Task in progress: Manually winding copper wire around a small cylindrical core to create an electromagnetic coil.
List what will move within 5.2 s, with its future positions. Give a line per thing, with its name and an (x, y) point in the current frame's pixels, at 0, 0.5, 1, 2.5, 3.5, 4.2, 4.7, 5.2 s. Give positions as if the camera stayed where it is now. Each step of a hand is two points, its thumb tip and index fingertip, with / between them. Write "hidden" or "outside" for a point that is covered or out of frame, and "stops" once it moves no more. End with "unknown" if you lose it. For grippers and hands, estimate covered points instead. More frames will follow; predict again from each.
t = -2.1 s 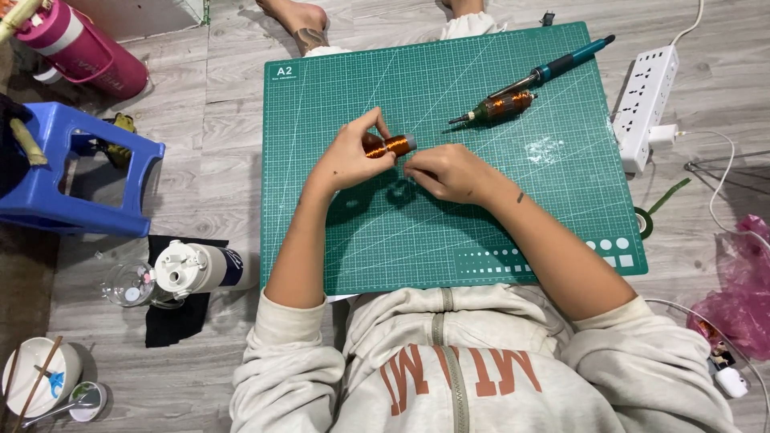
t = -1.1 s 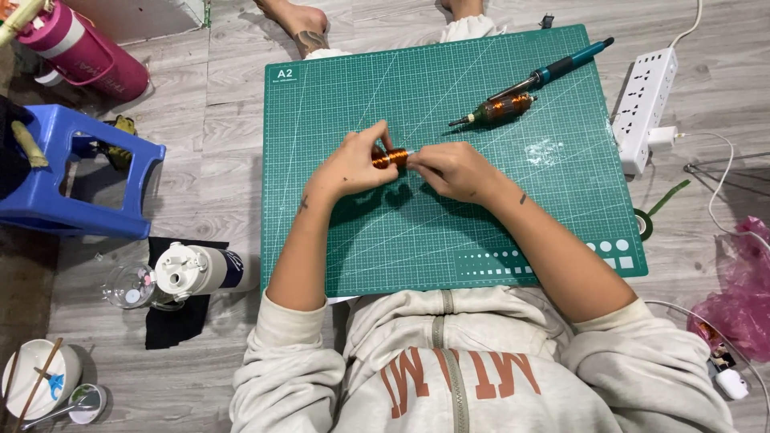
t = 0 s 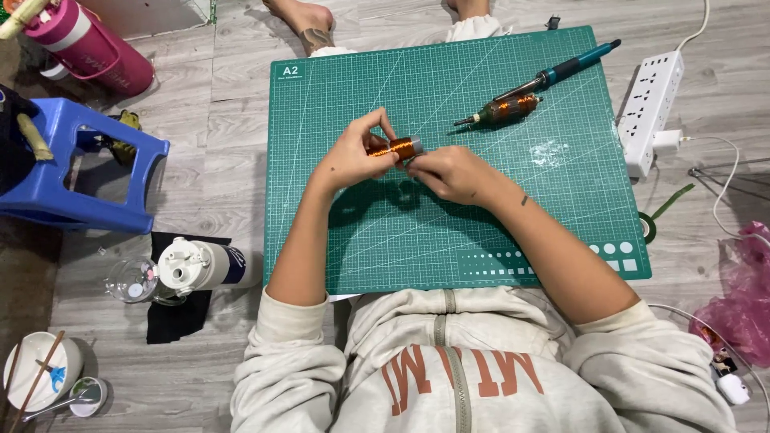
gray tube wound with copper wire: (395, 149) (398, 156) (400, 166) (398, 146) (368, 130) (350, 121) (306, 108) (333, 129)
dark green spool of copper wire: (508, 109) (508, 109) (508, 109) (508, 109) (508, 109) (507, 118) (517, 118) (523, 119)
left hand: (396, 159)/(396, 140) (399, 163)/(401, 147) (404, 171)/(408, 152) (396, 154)/(405, 150) (373, 137)/(375, 131) (354, 127)/(356, 121) (304, 115)/(313, 101) (331, 139)/(343, 126)
right hand: (416, 167)/(417, 175) (417, 167)/(414, 175) (424, 153)/(415, 161) (445, 417)/(430, 405) (520, 124)/(489, 96) (525, 126)/(506, 92) (530, 128)/(518, 99) (409, 147)/(398, 94)

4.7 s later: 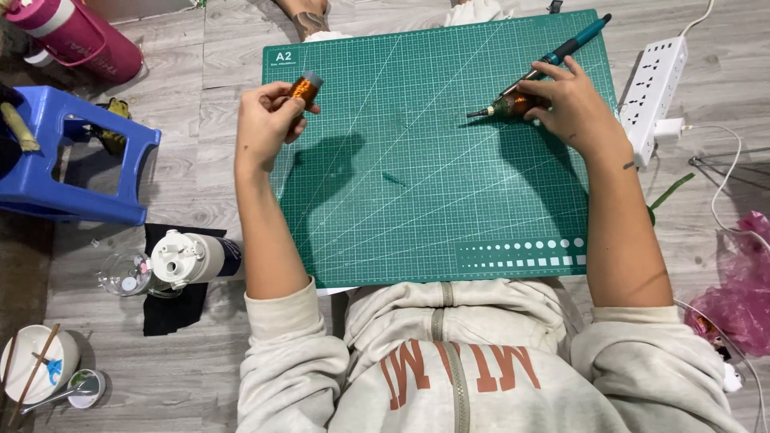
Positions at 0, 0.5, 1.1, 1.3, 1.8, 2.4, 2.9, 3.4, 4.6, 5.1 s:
gray tube wound with copper wire: (302, 95) (330, 116) (384, 146) (394, 159) (396, 165) (391, 152) (376, 134) (403, 158) (381, 133) (401, 153)
left hand: (300, 102)/(309, 88) (327, 128)/(339, 113) (387, 157)/(385, 137) (396, 172)/(395, 151) (400, 176)/(394, 157) (396, 164)/(388, 146) (379, 145)/(370, 125) (408, 171)/(403, 151) (386, 147)/(376, 120) (405, 164)/(396, 144)
right hand: (532, 116)/(520, 85) (407, 135)/(396, 80) (404, 130)/(402, 136) (404, 128)/(395, 138) (413, 130)/(403, 139) (409, 137)/(400, 148) (401, 163)/(395, 166) (419, 136)/(413, 141) (402, 155)/(405, 159) (414, 139)/(410, 144)

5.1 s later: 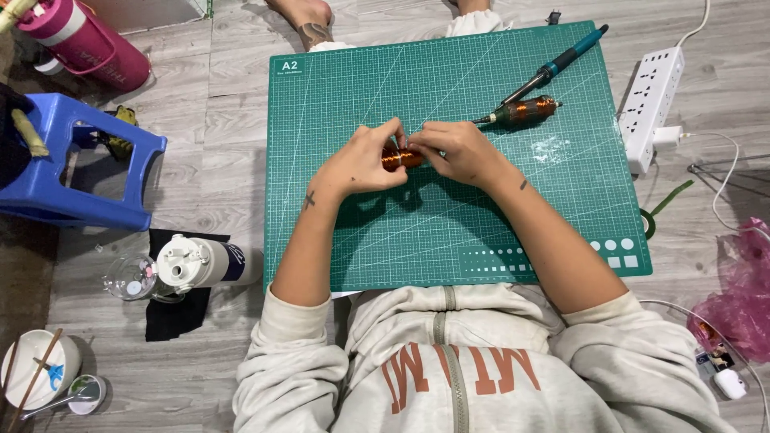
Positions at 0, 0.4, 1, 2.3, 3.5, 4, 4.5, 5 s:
gray tube wound with copper wire: (403, 158) (409, 157) (383, 130) (390, 135) (410, 150) (400, 143) (365, 125) (343, 116)
dark green spool of copper wire: (525, 113) (525, 113) (525, 113) (525, 113) (509, 135) (515, 138) (540, 124) (543, 126)
left hand: (407, 168)/(399, 148) (419, 170)/(407, 149) (388, 141)/(377, 120) (393, 150)/(384, 127) (411, 162)/(418, 142) (400, 154)/(408, 135) (363, 136)/(372, 113) (345, 127)/(350, 104)
right hand: (415, 144)/(412, 149) (417, 137)/(412, 140) (412, 147)/(408, 150) (411, 161)/(415, 166) (526, 139)/(502, 117) (525, 141)/(514, 122) (546, 134)/(540, 108) (546, 143)/(545, 101)

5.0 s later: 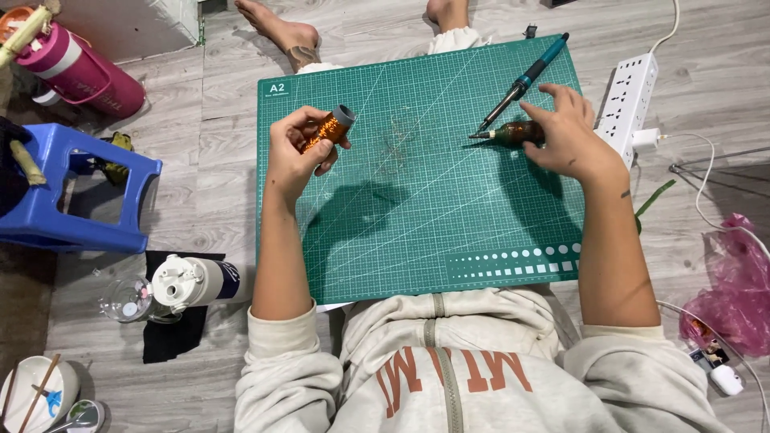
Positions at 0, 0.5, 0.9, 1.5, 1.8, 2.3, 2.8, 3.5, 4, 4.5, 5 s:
gray tube wound with copper wire: (328, 130) (357, 145) (367, 144) (381, 160) (378, 155) (383, 158) (390, 186) (382, 164) (385, 162) (356, 125) (316, 108)
left hand: (331, 140)/(335, 118) (355, 156)/(364, 134) (367, 155)/(361, 131) (378, 172)/(387, 143) (376, 166)/(377, 145) (381, 169)/(390, 136) (387, 196)/(396, 178) (387, 178)/(382, 156) (383, 170)/(395, 147) (357, 129)/(366, 113) (318, 108)/(324, 99)
right hand: (526, 149)/(522, 110) (385, 157)/(364, 139) (397, 168)/(389, 171) (402, 167)/(395, 171) (406, 173)/(402, 174) (405, 166)/(395, 169) (409, 152)/(406, 157) (410, 160)/(404, 164) (409, 161)/(400, 170) (413, 136)/(403, 111) (406, 149)/(398, 138)

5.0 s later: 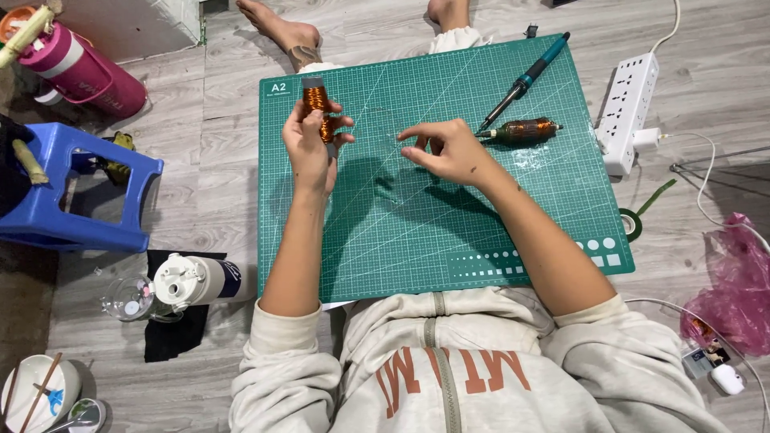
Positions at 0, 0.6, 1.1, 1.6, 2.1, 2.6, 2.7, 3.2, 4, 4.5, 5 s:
gray tube wound with copper wire: (316, 107) (324, 111) (368, 126) (381, 140) (347, 121) (379, 139) (378, 139) (368, 130) (381, 156) (394, 164) (372, 140)
left hand: (318, 106)/(324, 98) (327, 111)/(333, 100) (370, 136)/(376, 117) (380, 148)/(390, 134) (345, 118)/(358, 109) (377, 145)/(389, 132) (375, 145)/(388, 134) (369, 131)/(380, 123) (381, 166)/(377, 148) (395, 178)/(398, 135) (376, 151)/(366, 132)
right hand: (406, 148)/(398, 137) (411, 139)/(401, 110) (406, 142)/(405, 139) (398, 155)/(402, 154) (408, 151)/(408, 150) (399, 158)/(397, 143) (398, 151)/(398, 138) (399, 150)/(398, 128) (407, 151)/(403, 150) stops

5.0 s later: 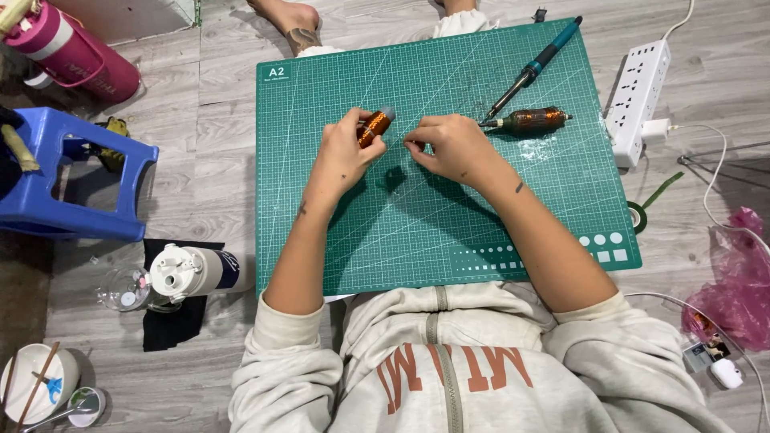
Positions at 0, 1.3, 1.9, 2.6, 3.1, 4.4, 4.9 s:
gray tube wound with copper wire: (374, 127) (373, 113) (369, 110) (380, 112) (385, 114) (385, 117) (345, 103)
left hand: (378, 139)/(368, 119) (379, 121)/(387, 104) (372, 109)/(382, 96) (385, 113)/(392, 96) (392, 116)/(399, 99) (392, 119)/(397, 101) (346, 102)/(352, 90)
right hand: (413, 143)/(410, 139) (412, 146)/(403, 98) (427, 103)/(417, 110) (452, 81)/(452, 107) (434, 97)/(438, 98) (455, 101)/(428, 91) (422, 115)/(432, 117)

